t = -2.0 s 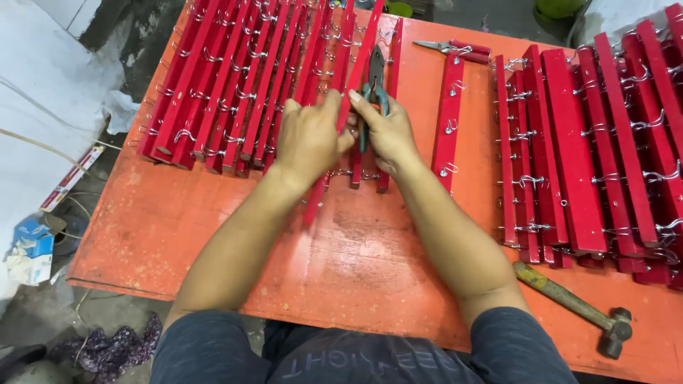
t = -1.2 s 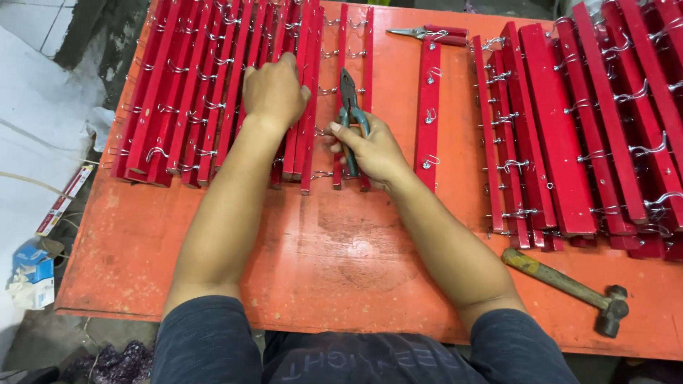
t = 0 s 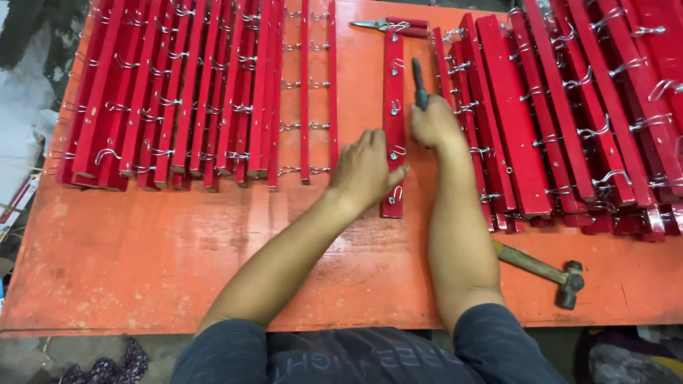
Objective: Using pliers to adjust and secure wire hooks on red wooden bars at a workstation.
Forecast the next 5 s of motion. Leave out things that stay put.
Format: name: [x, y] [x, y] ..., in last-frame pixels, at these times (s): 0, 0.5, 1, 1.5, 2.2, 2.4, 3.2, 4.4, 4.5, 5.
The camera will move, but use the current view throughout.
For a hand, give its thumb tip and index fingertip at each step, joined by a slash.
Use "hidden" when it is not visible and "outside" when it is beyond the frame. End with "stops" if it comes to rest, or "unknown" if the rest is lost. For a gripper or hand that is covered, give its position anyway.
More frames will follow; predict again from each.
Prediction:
pliers with teal and orange handles: [420, 91] [412, 99] [414, 93] [427, 82] [428, 68] [408, 66] [317, 97] [281, 139] [281, 144] [271, 152]
red wooden bar with wire hooks: [394, 123] [400, 121] [394, 118] [394, 117] [381, 108] [384, 106] [289, 156] [234, 217] [230, 220] [223, 233]
left hand: [402, 170]/[381, 144] [411, 177]/[385, 135] [404, 172]/[374, 126] [401, 164]/[371, 125] [380, 170]/[360, 119] [381, 180]/[366, 120] [232, 28]/outside outside/[216, 17] outside/[217, 19] [137, 4]/[215, 58]
right hand: [409, 110]/[415, 113] [417, 104]/[418, 106] [415, 97]/[412, 96] [429, 88]/[423, 85] [418, 64]/[423, 63] [388, 69]/[400, 62] [302, 138]/[310, 111] [271, 193]/[272, 154] [270, 197]/[267, 154] [266, 211]/[263, 167]

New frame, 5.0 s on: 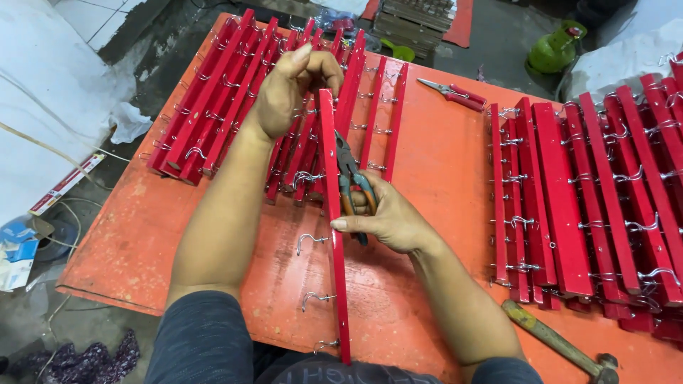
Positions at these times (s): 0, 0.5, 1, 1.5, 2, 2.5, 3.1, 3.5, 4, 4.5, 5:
pliers with teal and orange handles: [350, 176] [381, 168] [407, 150] [405, 147] [387, 169] [370, 178] [386, 168] [407, 157] [383, 176] [379, 176] [396, 172]
red wooden bar with wire hooks: [336, 229] [343, 236] [350, 240] [350, 244] [345, 243] [348, 239] [360, 223] [377, 210] [359, 228] [356, 228] [354, 237]
left hand: [301, 48]/[335, 94] [334, 80]/[349, 105] [355, 96]/[364, 115] [361, 100]/[364, 116] [348, 96]/[352, 117] [341, 83]/[359, 112] [321, 114]/[332, 88] [361, 155]/[362, 145] [317, 104]/[374, 114] [345, 125]/[364, 129] [369, 153]/[370, 136]
right hand: [334, 225]/[338, 188] [390, 178]/[373, 179] [426, 151]/[407, 159] [422, 144]/[397, 146] [401, 153]/[390, 181] [386, 177]/[367, 192] [366, 190]/[371, 175] [384, 180]/[392, 163] [363, 201]/[369, 178] [359, 203]/[365, 179] [391, 185]/[386, 178]

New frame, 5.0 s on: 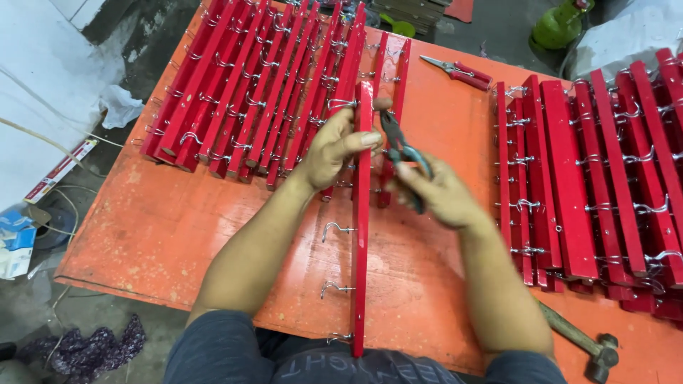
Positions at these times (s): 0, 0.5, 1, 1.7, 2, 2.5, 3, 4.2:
pliers with teal and orange handles: [402, 155] [422, 189] [422, 186] [409, 196] [381, 209] [385, 208] [408, 126] [401, 129]
red wooden bar with wire hooks: [362, 224] [363, 225] [366, 228] [359, 221] [359, 219] [360, 219] [384, 147] [376, 149]
left hand: [378, 136]/[378, 118] [384, 147]/[382, 119] [386, 150]/[392, 110] [375, 144]/[382, 104] [372, 134]/[374, 107] [347, 105]/[369, 103] [334, 121]/[344, 66] [349, 121]/[391, 105]
right hand: [398, 169]/[392, 161] [439, 188]/[417, 189] [438, 182]/[415, 187] [422, 180]/[411, 210] [401, 204]/[376, 222] [388, 216]/[378, 219] [389, 151]/[408, 161] [377, 165]/[382, 136]

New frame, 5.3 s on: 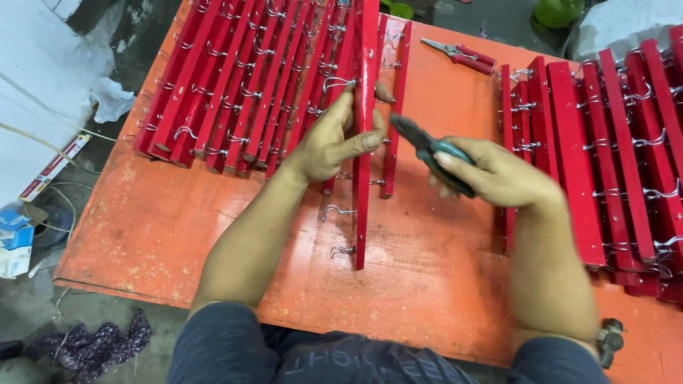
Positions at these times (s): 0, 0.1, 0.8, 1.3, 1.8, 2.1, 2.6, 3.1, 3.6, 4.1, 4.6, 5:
pliers with teal and orange handles: [429, 150] [434, 171] [430, 171] [402, 188] [379, 190] [395, 184] [378, 120] [437, 90] [438, 94] [430, 101] [384, 113] [382, 112]
red wooden bar with wire hooks: [364, 141] [367, 139] [373, 140] [361, 138] [355, 134] [344, 133] [354, 128] [445, 130] [502, 97] [395, 139] [363, 153] [360, 154]
left hand: [383, 141]/[389, 90] [387, 141]/[393, 102] [390, 144]/[395, 112] [373, 129]/[376, 102] [349, 105]/[368, 86] [319, 68]/[354, 107] [305, 42]/[368, 76] [358, 102]/[341, 63] [408, 169]/[387, 114] [392, 132]/[371, 102] [329, 68]/[357, 63] [345, 96]/[360, 77]
right hand: [438, 155]/[427, 169] [448, 177]/[437, 190] [447, 175]/[446, 190] [419, 172]/[410, 216] [385, 183]/[371, 209] [406, 183]/[385, 201] [362, 154]/[362, 143] [451, 96]/[423, 121] [469, 110]/[409, 114] [405, 119]/[406, 107] [359, 154]/[366, 136] [356, 157]/[361, 133]

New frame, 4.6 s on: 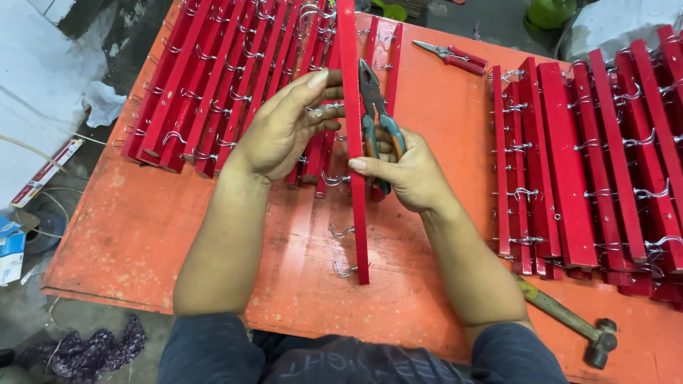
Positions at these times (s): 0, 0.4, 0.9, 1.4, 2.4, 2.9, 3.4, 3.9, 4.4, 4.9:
pliers with teal and orange handles: [376, 119] [374, 118] [400, 134] [419, 147] [382, 168] [381, 176] [375, 131] [371, 138] [367, 144] [358, 151]
red wooden bar with wire hooks: [355, 160] [352, 161] [343, 165] [341, 166] [341, 171] [341, 169] [355, 162] [353, 169] [347, 175] [340, 184]
left hand: [319, 77]/[347, 70] [334, 104]/[350, 85] [367, 131]/[357, 95] [357, 140]/[351, 104] [359, 133]/[352, 98] [362, 127]/[356, 96] [367, 121]/[355, 83] [294, 20]/[318, 20] outside/[310, 9] [326, 52]/[326, 19]
right hand: [351, 161]/[358, 142] [348, 164]/[353, 139] [402, 143]/[401, 166] [434, 154]/[432, 175] [400, 151]/[385, 192] [384, 177]/[371, 186] [353, 170]/[361, 142] [352, 181]/[357, 154] [345, 188]/[354, 164] [335, 199]/[350, 174]

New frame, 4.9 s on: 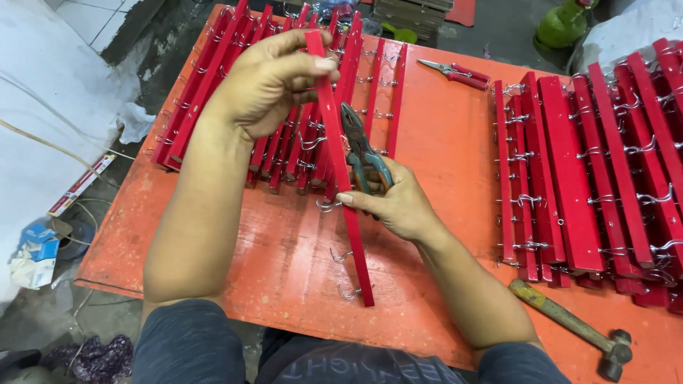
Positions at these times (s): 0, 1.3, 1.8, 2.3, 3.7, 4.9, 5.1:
pliers with teal and orange handles: [362, 155] [417, 91] [402, 107] [366, 147] [432, 116] [386, 110] [384, 111]
red wooden bar with wire hooks: [344, 183] [352, 201] [343, 204] [333, 205] [349, 153] [340, 89] [340, 89]
left hand: [331, 66]/[332, 40] [358, 98]/[353, 63] [349, 96]/[348, 68] [354, 96]/[351, 72] [296, 176]/[299, 149] [359, 158]/[355, 152] [356, 154]/[354, 152]
right hand: [340, 199]/[354, 176] [426, 94]/[429, 114] [405, 79]/[428, 132] [386, 128]/[360, 177] [429, 146]/[436, 127] [367, 127]/[375, 117] [369, 128]/[377, 117]

